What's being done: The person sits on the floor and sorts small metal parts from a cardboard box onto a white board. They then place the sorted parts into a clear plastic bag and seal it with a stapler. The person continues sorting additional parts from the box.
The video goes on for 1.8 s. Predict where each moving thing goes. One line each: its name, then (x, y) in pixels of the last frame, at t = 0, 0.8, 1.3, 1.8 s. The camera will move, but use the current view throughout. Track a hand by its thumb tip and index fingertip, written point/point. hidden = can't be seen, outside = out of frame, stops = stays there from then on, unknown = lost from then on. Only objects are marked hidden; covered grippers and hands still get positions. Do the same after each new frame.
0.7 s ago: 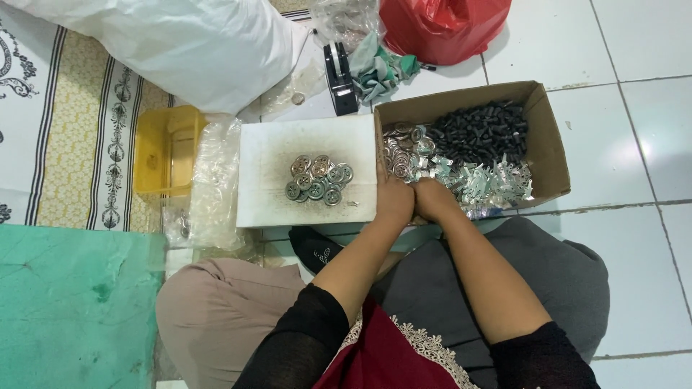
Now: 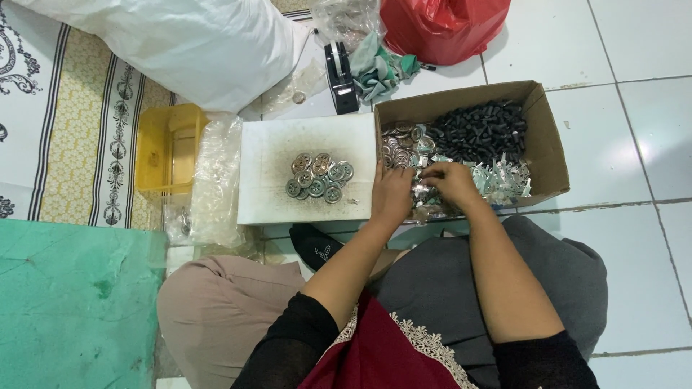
small bunch of round metal discs: (418, 176) (411, 168) (337, 167) (309, 166)
left hand: (404, 188)/(412, 176) (412, 172)/(406, 160) (334, 175)/(325, 164) (301, 179)/(292, 166)
right hand: (424, 181)/(422, 175) (422, 171)/(428, 163) (344, 172)/(350, 158) (313, 172)/(315, 155)

